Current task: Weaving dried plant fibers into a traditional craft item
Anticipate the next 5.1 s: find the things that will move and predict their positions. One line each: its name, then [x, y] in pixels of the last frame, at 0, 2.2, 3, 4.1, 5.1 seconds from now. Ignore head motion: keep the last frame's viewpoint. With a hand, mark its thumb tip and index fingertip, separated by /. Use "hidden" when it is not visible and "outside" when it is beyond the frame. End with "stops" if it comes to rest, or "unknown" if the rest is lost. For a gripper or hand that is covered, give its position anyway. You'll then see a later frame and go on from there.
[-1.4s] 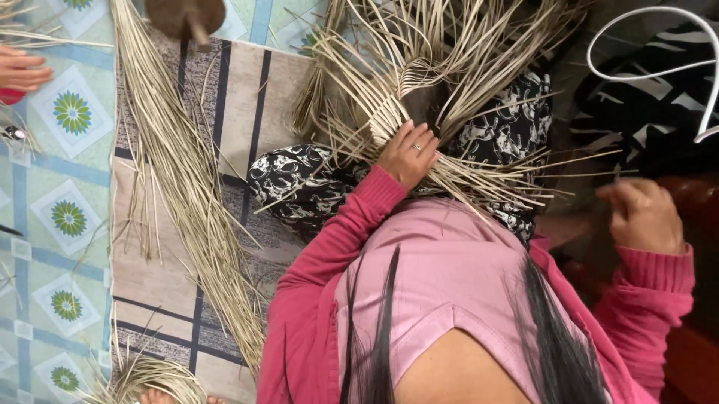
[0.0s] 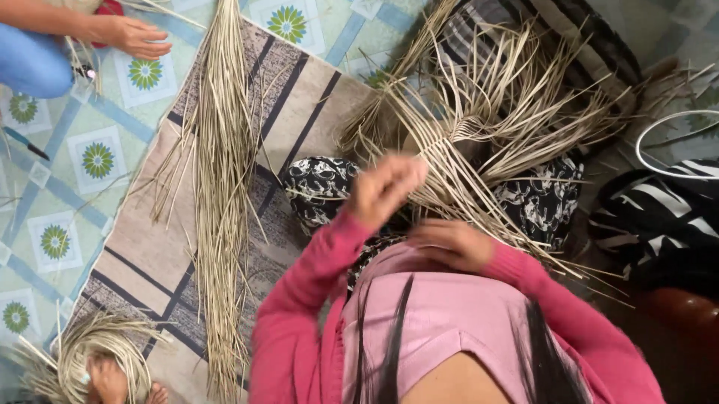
small tied bundle of dried fibers: [395, 76] [395, 76] [395, 76] [369, 85] [380, 110]
left hand: [413, 178]/[415, 180] [386, 147]/[389, 143] [338, 138]/[340, 137] [353, 121]/[352, 121] [390, 135]/[391, 134]
right hand: [420, 253]/[410, 243] [537, 65]/[543, 73] [443, 196]/[434, 192] [393, 219]/[385, 217] [397, 159]/[401, 156]

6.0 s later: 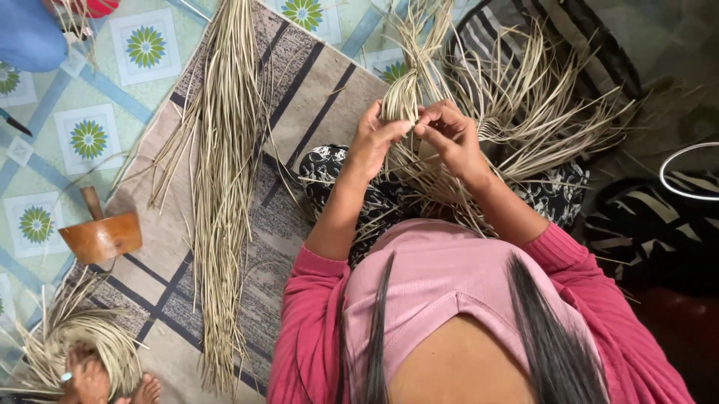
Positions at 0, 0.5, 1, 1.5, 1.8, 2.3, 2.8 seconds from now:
small tied bundle of dried fibers: [408, 74] [419, 69] [413, 65] [413, 58] [415, 48] [414, 62] [351, 19]
left hand: [410, 121]/[403, 104] [415, 116]/[407, 99] [429, 120]/[411, 106] [432, 127]/[416, 114] [437, 132]/[420, 117] [401, 107]/[403, 112] [350, 63]/[339, 60]
right hand: [415, 131]/[420, 130] [418, 124]/[427, 117] [428, 117]/[435, 105] [429, 112]/[433, 106] [426, 112]/[430, 104] [411, 131]/[417, 132] [506, 239]/[500, 250]

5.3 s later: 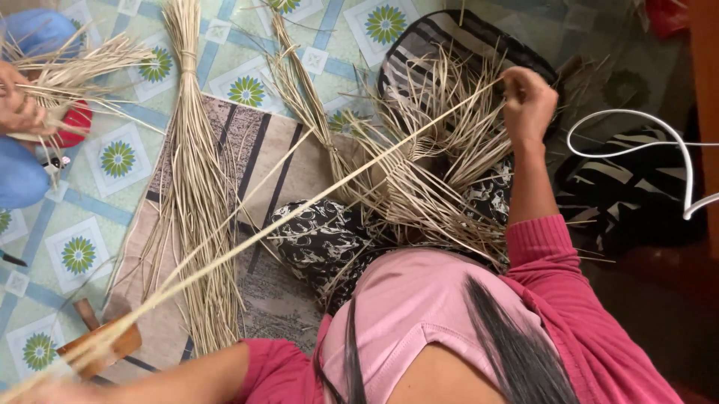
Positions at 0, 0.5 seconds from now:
single long dried fiber strand: [292, 213] [377, 150]
left hand: [41, 395]/[22, 389] [398, 168]/[401, 166]
right hand: [508, 84]/[504, 77] [395, 169]/[390, 145]

